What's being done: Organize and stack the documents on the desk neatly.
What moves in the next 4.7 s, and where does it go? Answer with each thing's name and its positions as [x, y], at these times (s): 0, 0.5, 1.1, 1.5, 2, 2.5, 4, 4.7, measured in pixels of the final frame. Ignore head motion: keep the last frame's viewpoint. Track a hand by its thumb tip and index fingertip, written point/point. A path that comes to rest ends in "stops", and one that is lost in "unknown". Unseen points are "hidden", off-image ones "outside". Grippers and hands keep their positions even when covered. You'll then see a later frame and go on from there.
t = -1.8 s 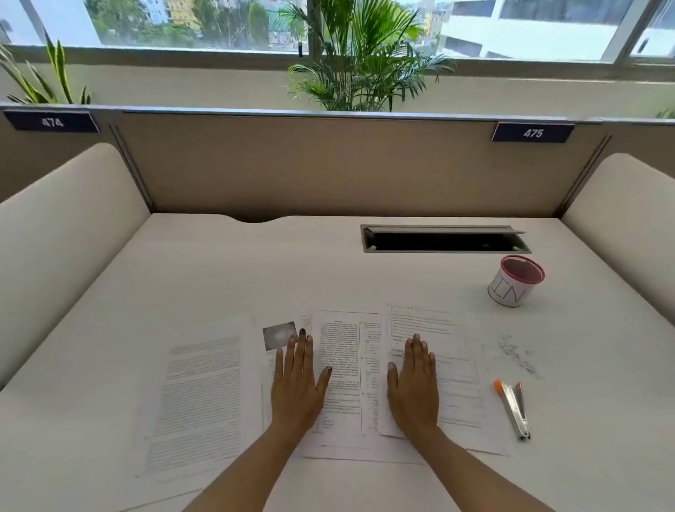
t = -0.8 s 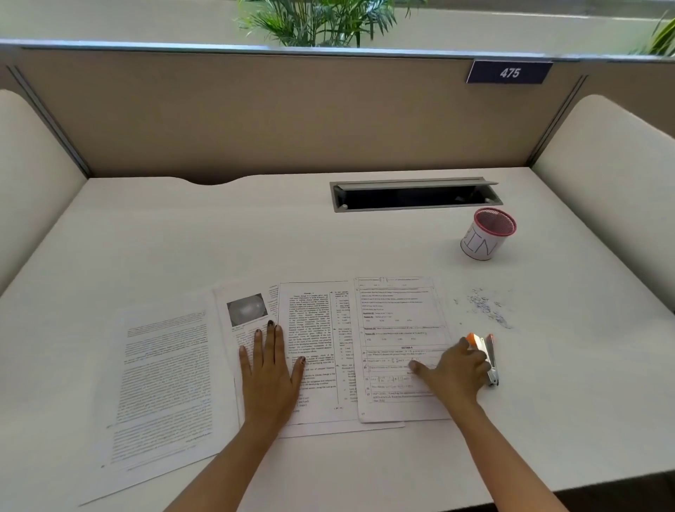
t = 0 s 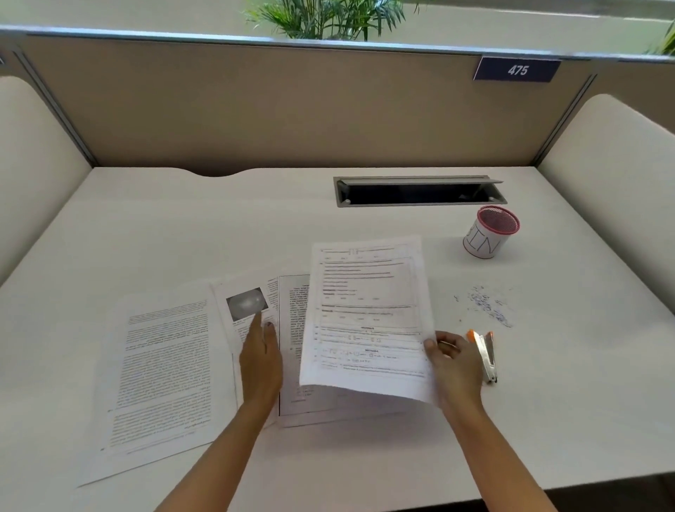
printed question papers: [368, 319] [334, 353] [337, 319] [336, 250] [333, 288] [287, 321] [301, 265] [275, 255]
left hand: [267, 325]/[258, 309] [271, 329]/[270, 322] [263, 316]/[276, 318] [276, 287]/[271, 281] [271, 318]/[272, 313] [236, 329]/[234, 325] [244, 292]/[241, 286] [241, 309]/[241, 308]
right hand: [427, 341]/[430, 335] [385, 360]/[399, 339] [391, 328]/[393, 319] [389, 293]/[396, 292] [379, 311]/[386, 305] [336, 302]/[339, 296] [348, 281]/[356, 275] [338, 264]/[339, 260]

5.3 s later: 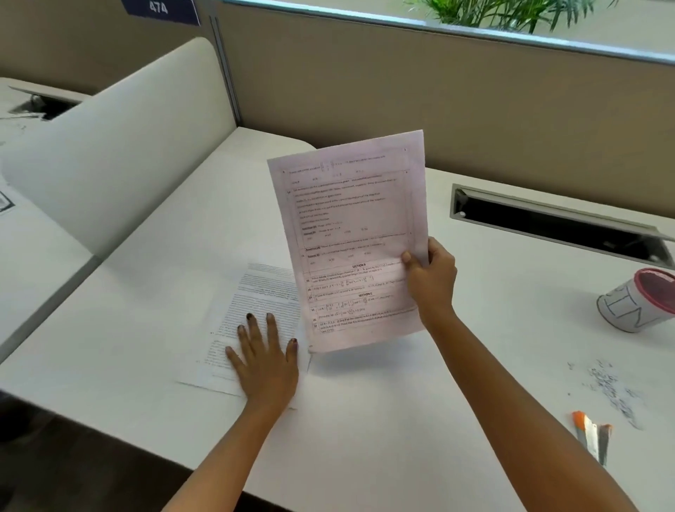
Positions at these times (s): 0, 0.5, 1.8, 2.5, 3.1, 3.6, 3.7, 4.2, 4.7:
printed question papers: [356, 243] [393, 266] [368, 357] [384, 276] [400, 282] [390, 259] [394, 260] [410, 284] [415, 283]
sheet with dense text: [256, 329] [334, 340] hidden hidden hidden hidden hidden hidden hidden
left hand: [293, 336]/[264, 312] [310, 349]/[344, 337] [325, 337]/[299, 319] [333, 284]/[330, 279] [339, 289]/[338, 289] [356, 299]/[345, 279] [357, 301]/[344, 279] [328, 275]/[329, 263] [337, 274]/[333, 263]
right hand: [406, 252]/[407, 247] [428, 279]/[428, 267] [414, 345]/[428, 327] [434, 301]/[457, 296] [430, 323]/[435, 319] [418, 331]/[426, 309] [425, 326]/[438, 305] [468, 313]/[475, 306] [475, 321]/[476, 316]

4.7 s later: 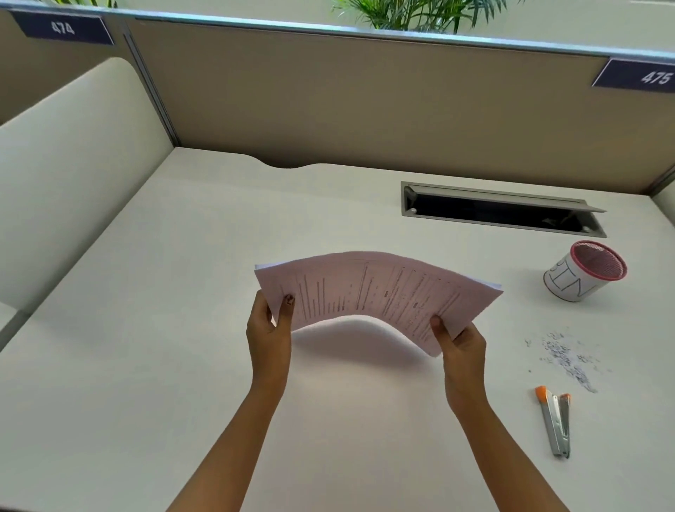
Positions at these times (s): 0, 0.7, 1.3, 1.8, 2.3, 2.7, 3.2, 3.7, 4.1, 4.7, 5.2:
printed question papers: [371, 290] [347, 291] [401, 248] [372, 277] [377, 282] [380, 277] [404, 271] [390, 273] [391, 267] [401, 299] [392, 297]
left hand: [290, 294]/[285, 283] [267, 290]/[273, 289] [282, 287]/[265, 271] [307, 288]/[311, 283] [308, 301]/[314, 294] [316, 312]/[316, 309] [304, 283]/[324, 280] [327, 305]/[330, 303] [307, 295]/[311, 292] [319, 309]/[324, 302] [320, 298]/[323, 290]
right hand: [434, 318]/[435, 312] [440, 323]/[443, 309] [427, 289]/[427, 281] [412, 306]/[413, 296] [416, 321]/[414, 308] [414, 333]/[412, 314] [418, 341]/[420, 318] [423, 329]/[427, 303] [465, 311]/[488, 291] [452, 328]/[461, 311] [452, 340]/[461, 327]

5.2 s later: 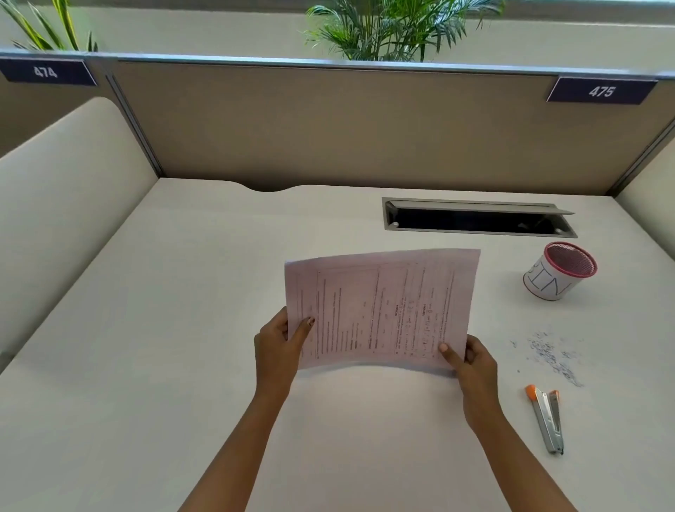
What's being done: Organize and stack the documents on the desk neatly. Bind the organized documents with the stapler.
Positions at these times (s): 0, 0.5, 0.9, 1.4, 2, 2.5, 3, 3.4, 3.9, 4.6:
printed question papers: [380, 308] [387, 285] [387, 285] [380, 282] [387, 282] [379, 275] [387, 277] [376, 273] [360, 252] [366, 223]
silver stapler with orange tip: [546, 419] [546, 419] [546, 419] [546, 419] [546, 419] [546, 419] [545, 409] [503, 398] [425, 405] [413, 389]
left hand: [310, 315]/[312, 307] [329, 320]/[324, 310] [337, 323]/[332, 312] [358, 333]/[351, 315] [360, 335]/[348, 317] [362, 331]/[349, 310] [373, 333]/[361, 313] [366, 330]/[352, 309] [356, 315]/[333, 296] [359, 303]/[332, 286]
right hand: [441, 346]/[448, 333] [421, 329]/[410, 310] [405, 331]/[413, 304] [408, 323]/[410, 301] [411, 329]/[419, 307] [492, 364]/[489, 350] [534, 417]/[556, 402] [502, 391]/[488, 389] [416, 374]/[396, 381] [393, 383]/[383, 361]

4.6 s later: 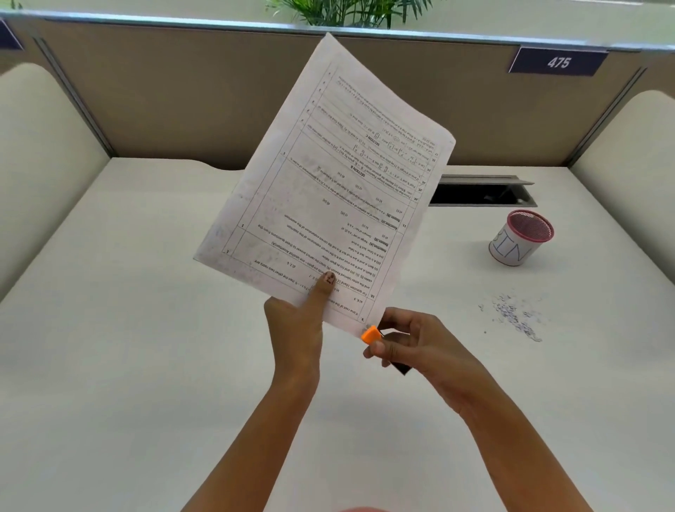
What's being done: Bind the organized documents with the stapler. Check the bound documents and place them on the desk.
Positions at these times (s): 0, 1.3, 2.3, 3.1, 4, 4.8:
printed question papers: [335, 192] [345, 175] [326, 201] [348, 246] [372, 320] [368, 319]
silver stapler with orange tip: [386, 349] [393, 344] [488, 359] [490, 377] stops
left hand: [332, 273]/[304, 259] [337, 270]/[317, 254] [331, 273]/[308, 252] [344, 286]/[335, 266] [394, 223]/[381, 227] [378, 215]/[371, 211]
right hand: [367, 346]/[358, 328] [375, 343]/[370, 331] [478, 358]/[489, 363] [405, 317]/[425, 277] [400, 237]/[387, 221] [386, 236]/[415, 199]

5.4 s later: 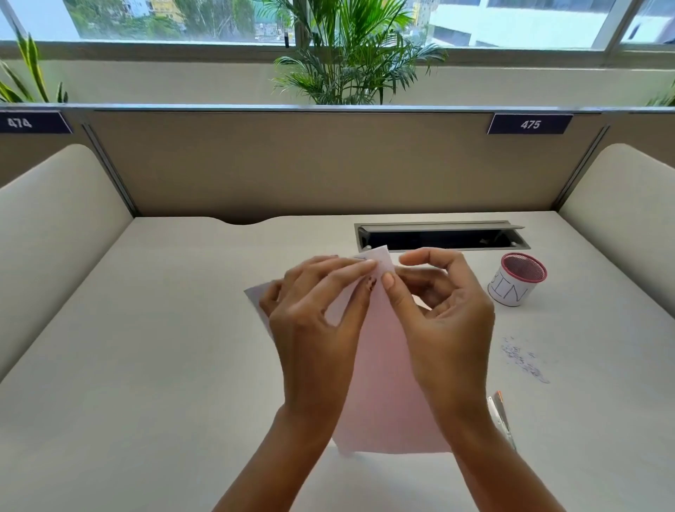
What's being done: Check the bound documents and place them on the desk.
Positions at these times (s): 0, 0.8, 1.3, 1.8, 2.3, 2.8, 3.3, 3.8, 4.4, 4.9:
printed question papers: [374, 359] [361, 340] [350, 332] [340, 306] [360, 309] [365, 315] [344, 263] [325, 237] [318, 246] [319, 246]
left hand: [373, 280]/[363, 256] [350, 251]/[358, 247] [353, 251]/[352, 249] [266, 233]/[283, 236] [285, 266]/[296, 263] [307, 328]/[315, 322] [297, 302]/[301, 298] [288, 259]/[284, 255] [286, 261]/[276, 250] [298, 275]/[286, 268]
right hand: [385, 276]/[404, 255] [353, 235]/[362, 228] [366, 232]/[357, 239] [422, 284]/[424, 274] [414, 320]/[416, 320] [401, 347]/[404, 334] [385, 301]/[382, 299] [369, 261]/[364, 259] [352, 259]/[358, 247] [344, 271]/[351, 260]

